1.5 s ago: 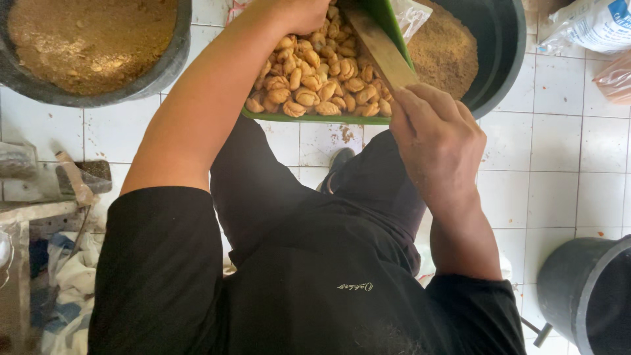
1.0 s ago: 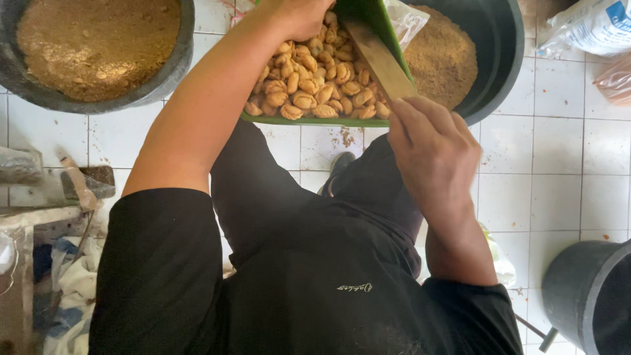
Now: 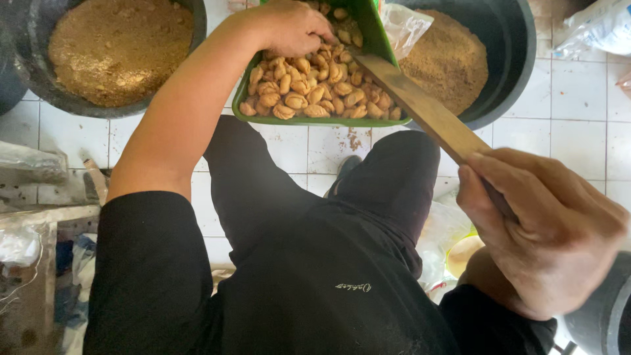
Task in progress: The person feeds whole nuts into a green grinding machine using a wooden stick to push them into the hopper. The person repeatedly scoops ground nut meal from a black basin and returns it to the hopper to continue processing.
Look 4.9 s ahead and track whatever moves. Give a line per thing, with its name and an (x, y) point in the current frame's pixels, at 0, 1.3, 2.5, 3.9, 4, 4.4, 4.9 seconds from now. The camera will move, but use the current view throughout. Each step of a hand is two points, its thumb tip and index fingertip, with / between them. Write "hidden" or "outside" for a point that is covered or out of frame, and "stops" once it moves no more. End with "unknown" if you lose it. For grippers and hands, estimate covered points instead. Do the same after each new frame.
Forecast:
flat wooden stick: (429, 116) (367, 71) (372, 57) (373, 54) (358, 47) (363, 52) (371, 57)
left hand: (316, 41)/(334, 39) (305, 25)/(321, 14) (303, 17)/(328, 0) (303, 19)/(304, 17) (308, 16)/(306, 17) (306, 22)/(305, 22) (304, 26)/(303, 24)
right hand: (451, 158)/(468, 149) (381, 122)/(384, 114) (391, 108)/(394, 108) (392, 98)/(394, 92) (382, 88)/(386, 81) (386, 96)/(382, 91) (385, 90)/(387, 90)

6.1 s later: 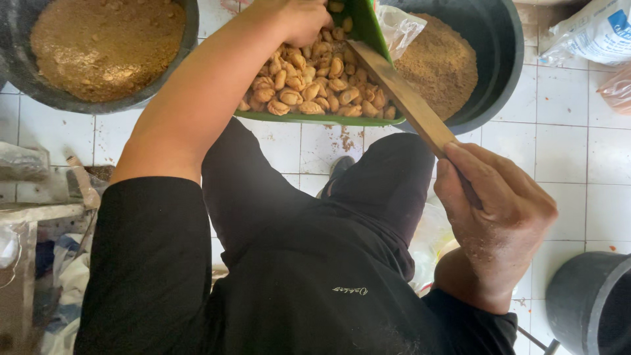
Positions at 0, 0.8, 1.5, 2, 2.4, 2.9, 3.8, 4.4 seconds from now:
flat wooden stick: (412, 106) (374, 49) (369, 52) (388, 81) (384, 70) (378, 60) (387, 87) (409, 97)
left hand: (311, 32)/(332, 25) (312, 37)/(308, 43) (313, 33)/(312, 36) (304, 33)/(303, 32) (308, 34)/(309, 22) (300, 33)/(305, 14) (300, 38)/(301, 10) (311, 36)/(348, 29)
right hand: (443, 157)/(452, 144) (387, 98)/(390, 88) (387, 107)/(388, 95) (407, 135)/(411, 120) (400, 126)/(405, 112) (381, 97)/(385, 84) (410, 146)/(414, 131) (438, 152)/(445, 139)

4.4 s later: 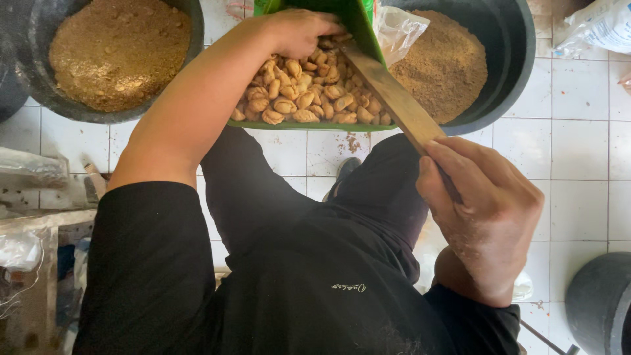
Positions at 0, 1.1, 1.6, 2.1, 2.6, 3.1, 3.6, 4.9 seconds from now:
flat wooden stick: (397, 102) (361, 46) (411, 100) (366, 53) (363, 63) (364, 53) (375, 63) (375, 44)
left hand: (310, 39)/(347, 30) (294, 44)/(303, 40) (315, 43)/(316, 35) (323, 49)/(331, 39) (323, 52)/(328, 43) (323, 50)/(329, 41) (324, 52)/(334, 37) (318, 49)/(322, 42)
right hand: (428, 157)/(434, 144) (368, 103)/(370, 83) (434, 143)/(449, 132) (391, 111)/(396, 103) (381, 100)/(385, 92) (389, 102)/(391, 96) (385, 92)/(389, 93) (390, 78)/(391, 67)

